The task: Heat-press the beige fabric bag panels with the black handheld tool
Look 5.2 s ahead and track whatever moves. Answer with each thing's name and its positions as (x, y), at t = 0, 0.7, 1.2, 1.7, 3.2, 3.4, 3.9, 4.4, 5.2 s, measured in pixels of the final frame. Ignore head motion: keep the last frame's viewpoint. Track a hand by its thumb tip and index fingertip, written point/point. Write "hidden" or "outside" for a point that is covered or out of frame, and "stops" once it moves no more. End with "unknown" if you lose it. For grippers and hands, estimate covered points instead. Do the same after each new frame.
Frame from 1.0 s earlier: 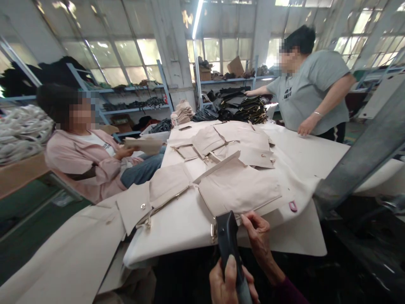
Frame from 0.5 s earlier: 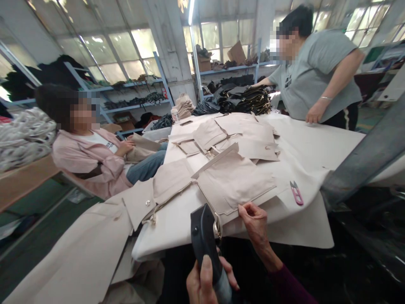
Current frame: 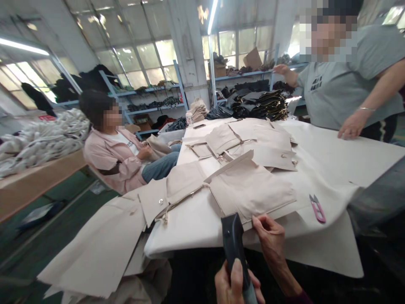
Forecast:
black handheld tool: (234, 245) (217, 210) (207, 197) (221, 203) (312, 237) (284, 219) (290, 232) (288, 220) hidden
beige fabric bag panel: (248, 188) (253, 196) hidden hidden (258, 201) (257, 201) (259, 207) (250, 209) (252, 206)
left hand: (233, 252)/(248, 270) (216, 209)/(231, 226) (206, 194)/(218, 205) (220, 201)/(232, 215) (318, 248)/(320, 272) (293, 228)/(299, 254) (300, 242)/(304, 264) (305, 235)/(305, 242) (239, 251)/(242, 233)
right hand: (253, 216)/(257, 228) (254, 225)/(260, 238) unknown

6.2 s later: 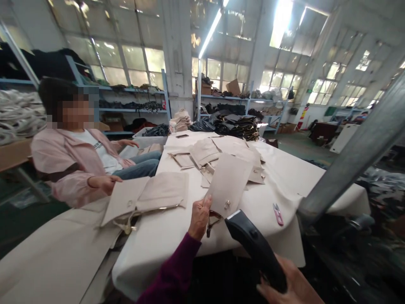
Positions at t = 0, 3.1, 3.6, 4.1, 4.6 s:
black handheld tool: (255, 245) hidden (189, 212) (193, 214) (193, 222)
beige fabric bag panel: (228, 184) (191, 189) stops
left hand: (214, 196)/(220, 202) (176, 201)/(170, 208) (173, 200)/(171, 207) (172, 198)/(172, 204) (175, 197)/(173, 202)

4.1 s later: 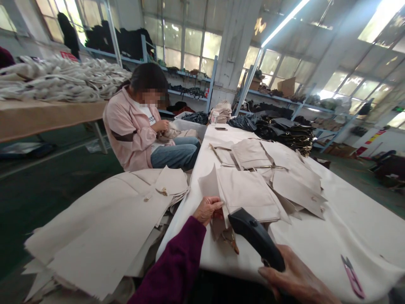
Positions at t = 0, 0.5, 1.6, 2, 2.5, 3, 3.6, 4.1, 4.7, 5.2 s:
black handheld tool: (256, 236) (253, 245) (282, 248) (312, 243) (305, 220) (304, 234) (303, 212) (320, 233) (353, 301) outside
beige fabric bag panel: (243, 193) (242, 195) (245, 194) (243, 195) (243, 195) (242, 195) (238, 191) (243, 192) (234, 209) (231, 213)
left hand: (227, 203)/(223, 207) (229, 203)/(223, 206) (232, 207)/(227, 210) (232, 208)/(228, 211) (232, 209)/(228, 214) (232, 209)/(228, 214) (230, 208)/(229, 214) (256, 219)/(259, 206) (243, 242)/(250, 234) (241, 246)/(249, 238)
right hand: (259, 269)/(267, 272) (260, 284)/(263, 281) (289, 287)/(292, 287) (308, 262)/(317, 277) (295, 225)/(303, 234) (301, 249)/(308, 258) (295, 218)/(302, 228) (314, 246)/(321, 256) outside outside

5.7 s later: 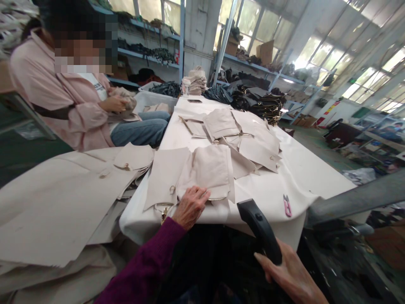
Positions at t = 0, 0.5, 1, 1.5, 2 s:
black handheld tool: (261, 229) (263, 218) (253, 223) (247, 214) (264, 215)
right hand: (256, 251)/(263, 255) (258, 238)/(266, 244) (256, 247)/(259, 246) (248, 234)/(250, 231) (259, 239)/(268, 246)

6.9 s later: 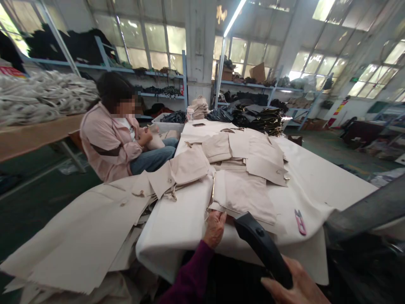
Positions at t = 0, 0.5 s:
black handheld tool: (263, 247) (249, 210)
right hand: (265, 276)/(269, 279) (244, 230)/(251, 234)

